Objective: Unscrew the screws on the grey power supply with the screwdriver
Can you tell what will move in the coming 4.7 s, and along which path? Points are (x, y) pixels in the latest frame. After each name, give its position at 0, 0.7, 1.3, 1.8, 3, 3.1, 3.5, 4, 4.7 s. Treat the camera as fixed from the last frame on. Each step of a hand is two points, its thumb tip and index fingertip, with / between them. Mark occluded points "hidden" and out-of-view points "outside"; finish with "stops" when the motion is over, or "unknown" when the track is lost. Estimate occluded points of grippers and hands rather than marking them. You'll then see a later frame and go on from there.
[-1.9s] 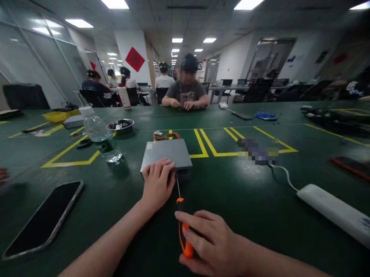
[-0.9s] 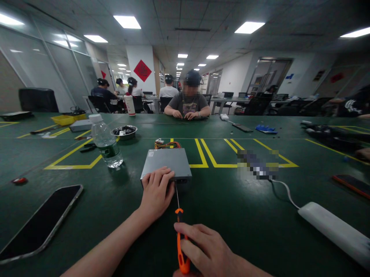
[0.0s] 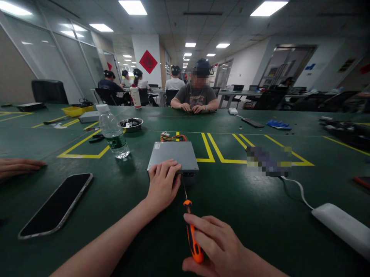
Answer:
right hand: (189, 265)/(190, 239) (193, 252)/(193, 236) (186, 259)/(188, 236) (188, 263)/(180, 240) (196, 250)/(193, 228) (194, 252)/(187, 233) (192, 252)/(188, 229) (190, 260)/(183, 235) (191, 265)/(190, 234)

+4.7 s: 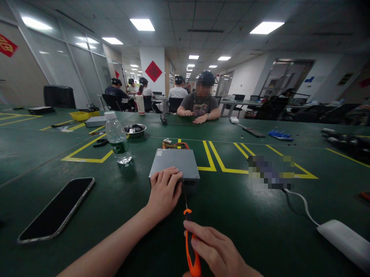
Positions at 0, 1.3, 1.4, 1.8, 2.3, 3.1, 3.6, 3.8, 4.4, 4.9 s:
orange and black screwdriver: (190, 227) (185, 228) (184, 229) (186, 226) (189, 222) (192, 221) (189, 227) (194, 224) (217, 222) (217, 220)
right hand: outside/(190, 245) (185, 276)/(184, 245) (184, 272)/(182, 247) (187, 276)/(181, 245) (189, 267)/(188, 240) (192, 268)/(188, 239) (189, 273)/(186, 242) (194, 258)/(193, 238) (228, 240)/(220, 236) unknown

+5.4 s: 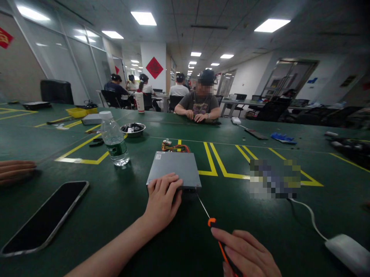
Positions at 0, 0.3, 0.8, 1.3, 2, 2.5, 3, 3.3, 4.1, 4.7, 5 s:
orange and black screwdriver: (220, 237) (223, 240) (219, 240) (225, 236) (216, 241) (216, 249) (213, 243) (216, 238) (210, 244) (212, 242) (213, 242)
right hand: (230, 254)/(221, 252) (229, 258)/(221, 251) (224, 262)/(216, 262) (235, 260)/(225, 256) (217, 262)/(213, 241) (218, 271)/(215, 242) (213, 271)/(214, 240) (216, 269)/(216, 243) (210, 270)/(210, 243) (210, 263)/(211, 242) (216, 261)/(213, 247)

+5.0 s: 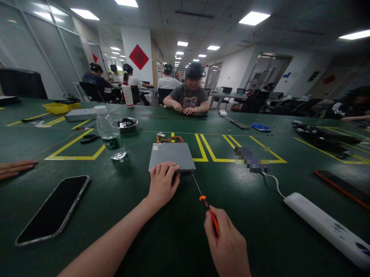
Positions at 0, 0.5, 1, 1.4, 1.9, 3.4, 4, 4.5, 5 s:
orange and black screwdriver: (208, 207) (211, 204) (211, 208) (200, 206) (200, 204) (189, 210) stops
right hand: (211, 217)/(208, 211) (213, 214)/(212, 200) (214, 218)/(210, 208) (200, 215)/(199, 206) (204, 211)/(199, 206) (191, 232)/(184, 229) (191, 247)/(186, 229) (192, 250)/(182, 229) (195, 246)/(187, 224)

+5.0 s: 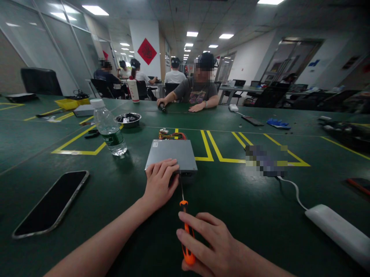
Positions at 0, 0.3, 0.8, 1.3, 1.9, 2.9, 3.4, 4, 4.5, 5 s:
right hand: (188, 266)/(181, 236) (187, 272)/(181, 235) (185, 272)/(178, 238) (185, 268)/(180, 239) (186, 267)/(185, 243) (184, 267)/(176, 241) (187, 263)/(185, 242) (187, 266)/(182, 236) stops

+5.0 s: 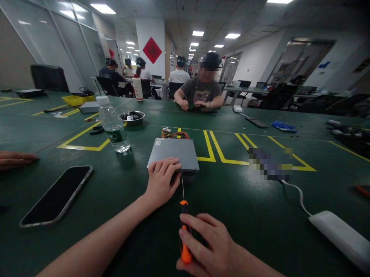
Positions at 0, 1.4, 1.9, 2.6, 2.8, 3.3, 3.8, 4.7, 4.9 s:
orange and black screwdriver: (184, 218) (211, 214) (213, 215) (213, 214) (214, 213) (209, 216) (202, 219) (201, 217) (198, 217)
right hand: (184, 265)/(182, 236) (220, 244)/(207, 229) (224, 245)/(210, 231) (224, 246)/(210, 229) (224, 246)/(210, 228) (207, 246)/(206, 236) (202, 265)/(202, 244) (200, 259)/(198, 236) (201, 263)/(189, 237)

